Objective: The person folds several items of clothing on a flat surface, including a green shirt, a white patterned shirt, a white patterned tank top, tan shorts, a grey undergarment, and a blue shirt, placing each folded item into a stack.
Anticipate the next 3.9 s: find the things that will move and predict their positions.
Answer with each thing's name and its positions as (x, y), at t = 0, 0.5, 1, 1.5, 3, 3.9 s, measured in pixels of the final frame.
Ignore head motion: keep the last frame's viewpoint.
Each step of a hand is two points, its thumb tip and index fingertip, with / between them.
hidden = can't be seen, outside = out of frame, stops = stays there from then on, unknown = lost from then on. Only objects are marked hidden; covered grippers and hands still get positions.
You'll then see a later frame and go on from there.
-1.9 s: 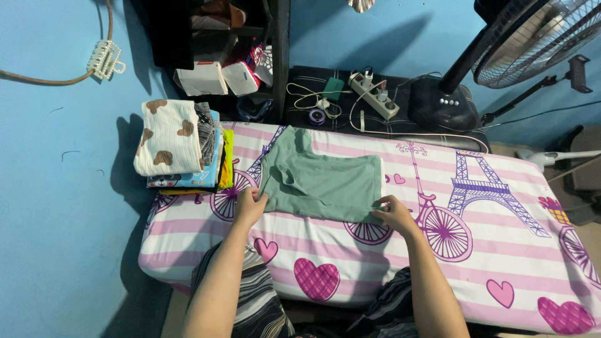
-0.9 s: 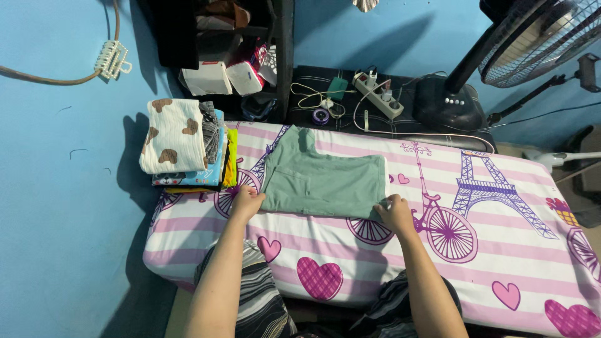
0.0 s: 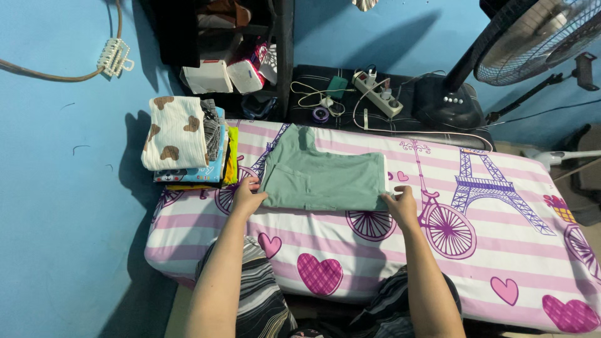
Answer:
green shirt with white collar: (322, 178) (324, 190) (324, 192) (323, 194) (328, 202) (328, 203)
left hand: (267, 194)/(257, 180) (268, 208)/(265, 193) (267, 168)/(263, 161) (288, 147)/(282, 151) (281, 194)/(276, 197) (325, 205)/(315, 181)
right hand: (383, 196)/(398, 190) (383, 212)/(395, 201) (394, 184)/(398, 181) (365, 165)/(362, 156) (381, 191)/(396, 199) (385, 188)/(396, 198)

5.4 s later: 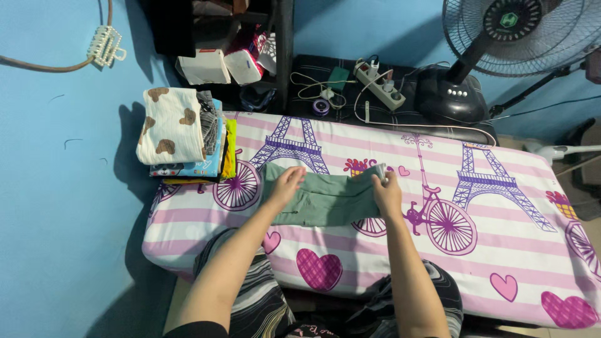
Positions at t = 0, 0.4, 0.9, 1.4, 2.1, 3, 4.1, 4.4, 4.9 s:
green shirt with white collar: (324, 198) (288, 198) (298, 195) (295, 195) (295, 197) (321, 179) (315, 184) stops
left hand: (300, 171)/(305, 169) (265, 164)/(286, 175) (282, 181)/(275, 170) (274, 179)/(270, 166) (276, 184)/(273, 181) (296, 185)/(295, 183) (297, 196)/(289, 195) (293, 180)/(285, 178) (296, 181)/(289, 177)
right hand: (374, 177)/(383, 176) (289, 172)/(296, 164) (319, 184)/(325, 175) (320, 186)/(326, 182) (311, 190)/(314, 186) (348, 193)/(355, 185) (340, 201)/(346, 200) (343, 181)/(347, 184) (331, 179)/(343, 185)

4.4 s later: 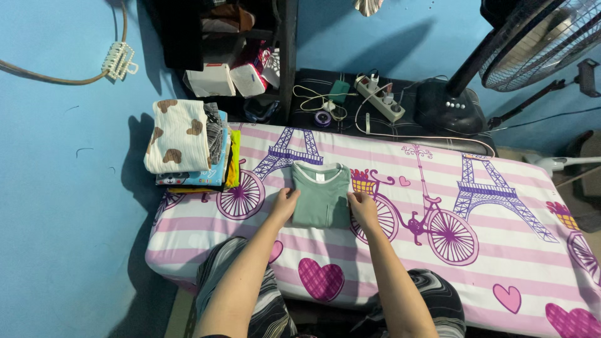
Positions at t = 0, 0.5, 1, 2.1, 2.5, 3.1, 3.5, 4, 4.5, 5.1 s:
green shirt with white collar: (320, 196) (322, 196) (318, 196) (199, 143) (194, 141) (189, 138) stops
left hand: (298, 191)/(291, 190) (302, 192)/(294, 189) (299, 189)/(297, 186) (188, 152)/(178, 132) (184, 150)/(175, 133) (282, 170)/(287, 159) (455, 244)/(465, 236) outside outside outside
right hand: (349, 193)/(352, 196) (337, 191)/(348, 196) (336, 187)/(345, 181) (215, 145)/(214, 124) (212, 142)/(214, 120) (308, 179)/(305, 177) (482, 260)/(478, 254) outside outside outside

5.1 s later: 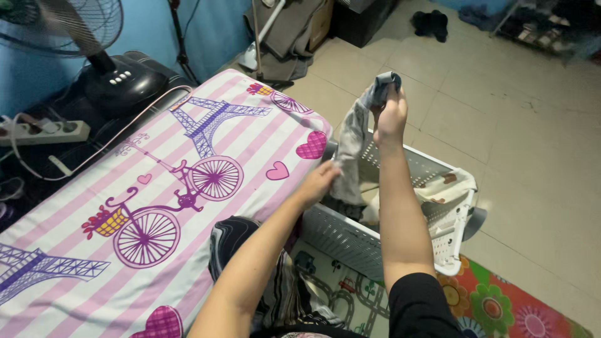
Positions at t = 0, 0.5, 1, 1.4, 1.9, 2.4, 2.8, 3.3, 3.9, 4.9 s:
white patterned shirt with grey sleeves: (353, 141) (139, 223) (103, 272) (89, 277) (90, 277) (80, 283) (90, 273) (78, 279) (79, 279) (64, 270)
left hand: (337, 172)/(340, 166) (83, 213)/(100, 205) (65, 310)/(64, 309) (101, 301)/(92, 289) (111, 298)/(102, 290) (62, 301)/(60, 304) (50, 303)/(51, 313) (78, 307)/(69, 309) (55, 313)/(49, 319) outside
right hand: (394, 86)/(383, 86) (198, 112)/(187, 111) (127, 279)/(136, 275) (125, 294)/(136, 281) (115, 298)/(102, 295) (90, 334)/(110, 309) (118, 273)/(121, 269) (135, 247)/(133, 226) (150, 221)/(147, 215) (136, 174)/(141, 170)

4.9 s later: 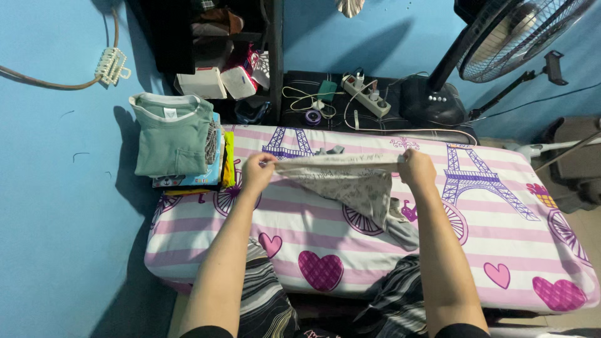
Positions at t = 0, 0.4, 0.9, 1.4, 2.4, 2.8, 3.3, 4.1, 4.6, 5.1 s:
white patterned shirt with grey sleeves: (349, 183) (312, 143) (311, 172) (308, 167) (318, 194) (316, 193) (317, 194) (317, 187) (321, 189) (327, 182)
left hand: (273, 164)/(275, 159) (239, 113)/(249, 106) (255, 173)/(259, 168) (243, 165)/(243, 161) (276, 192)/(261, 191) (291, 223)/(278, 223) (290, 212)/(278, 207) (287, 202)/(290, 197) (278, 192)/(281, 186) (249, 168)/(260, 162)
right hand: (400, 158)/(403, 159) (394, 115)/(394, 107) (381, 166)/(374, 163) (379, 157)/(379, 151) (379, 198)/(390, 197) (379, 187)/(386, 191) (387, 187)/(391, 195) (386, 191)/(389, 192) (372, 198)/(375, 203) (410, 166)/(402, 164)

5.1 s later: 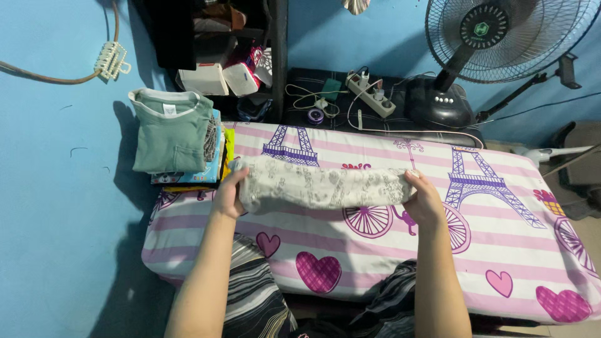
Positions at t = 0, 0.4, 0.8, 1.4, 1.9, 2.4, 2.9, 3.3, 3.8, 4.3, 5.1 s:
white patterned shirt with grey sleeves: (324, 187) (338, 114) (320, 184) (318, 187) (319, 189) (318, 187) (319, 176) (321, 176) (319, 176) (317, 176) (325, 197)
left hand: (245, 169)/(257, 164) (263, 96)/(271, 87) (267, 191)/(271, 184) (271, 220)/(271, 219) (269, 216)/(270, 220) (272, 224)/(272, 229) (256, 179)/(262, 177) (268, 197)/(256, 199) (261, 189)/(246, 186) (261, 191)/(248, 182) (278, 196)/(277, 181)
right hand: (409, 173)/(402, 170) (422, 128)/(417, 118) (380, 214)/(386, 211) (375, 207)/(389, 199) (378, 207)/(391, 205) (375, 208)/(385, 202) (368, 207)/(371, 204) (380, 202)/(382, 192) (374, 200)/(387, 194) (370, 198)/(382, 199) (383, 202)/(385, 200)

